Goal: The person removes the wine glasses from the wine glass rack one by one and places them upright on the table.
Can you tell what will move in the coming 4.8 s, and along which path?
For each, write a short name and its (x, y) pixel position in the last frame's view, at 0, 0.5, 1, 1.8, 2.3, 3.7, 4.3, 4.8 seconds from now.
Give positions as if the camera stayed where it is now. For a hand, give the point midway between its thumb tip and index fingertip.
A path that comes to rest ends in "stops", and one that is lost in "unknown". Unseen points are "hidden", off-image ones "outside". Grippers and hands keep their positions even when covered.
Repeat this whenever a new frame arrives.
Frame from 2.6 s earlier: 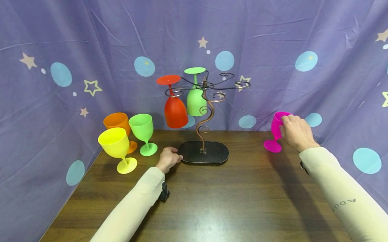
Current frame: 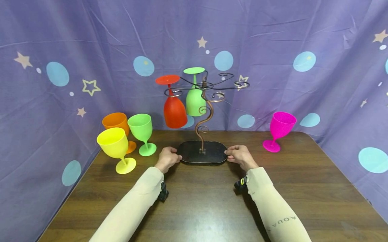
red plastic wine glass: (173, 106) (173, 106) (173, 106) (173, 106) (174, 106) (174, 104) (173, 108) (169, 115)
left hand: (175, 154) (175, 154) (175, 150) (151, 91) (162, 83) (163, 79) (164, 77) (159, 81)

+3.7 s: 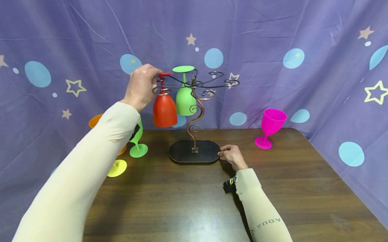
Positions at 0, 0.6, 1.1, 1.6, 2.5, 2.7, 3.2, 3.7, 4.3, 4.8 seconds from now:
red plastic wine glass: (164, 104) (163, 107) (159, 114) (160, 119) (167, 122) (167, 123) (154, 136) (153, 158) (179, 170) (179, 169)
left hand: (151, 77) (152, 76) (146, 80) (147, 83) (157, 85) (154, 84) (131, 94) (125, 122) (153, 143) (156, 150)
right hand: (215, 152) (215, 153) (215, 153) (215, 153) (215, 153) (215, 153) (215, 153) (215, 153) (214, 143) (200, 145)

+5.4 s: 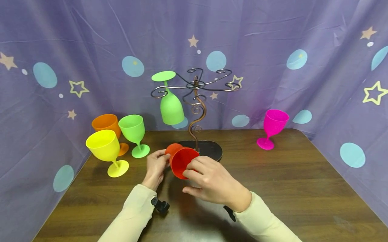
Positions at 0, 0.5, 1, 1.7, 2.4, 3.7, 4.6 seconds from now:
red plastic wine glass: (182, 161) (190, 154) (210, 142) (237, 135) (250, 129) stops
left hand: (166, 153) (173, 156) (174, 155) (168, 153) stops
right hand: (180, 181) (189, 168) (210, 151) (236, 137) (249, 126) (248, 123) (230, 134)

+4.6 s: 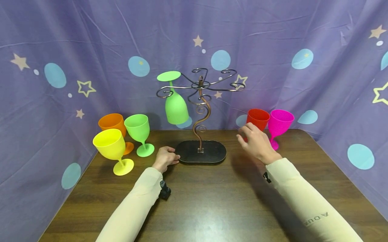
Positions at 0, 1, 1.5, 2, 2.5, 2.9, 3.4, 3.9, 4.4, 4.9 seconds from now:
green plastic wine glass: (175, 102) (175, 102) (175, 102) (175, 102) (175, 102) (175, 102) (174, 99) (167, 100) (164, 97) (171, 96)
left hand: (173, 154) (173, 154) (173, 154) (173, 152) (162, 122) (154, 88) (159, 79) (152, 77) (150, 71) (160, 72)
right hand: (235, 134) (223, 147) (223, 148) (221, 151) stops

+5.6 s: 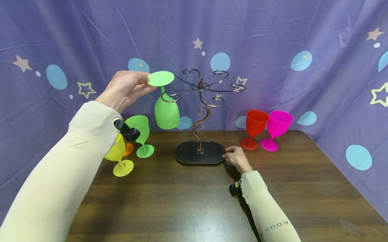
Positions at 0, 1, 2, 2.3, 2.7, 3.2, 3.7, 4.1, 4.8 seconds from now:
green plastic wine glass: (166, 105) (168, 134) (192, 148) (195, 149) (206, 152) (216, 152) (237, 143) (254, 141) (273, 138)
left hand: (148, 77) (145, 114) (162, 133) (163, 139) (171, 151) (181, 157) (170, 154) (170, 153) (173, 155)
right hand: (220, 154) (208, 146) (205, 156) (210, 155) (221, 156) (232, 153) (250, 144) (262, 140) (276, 135)

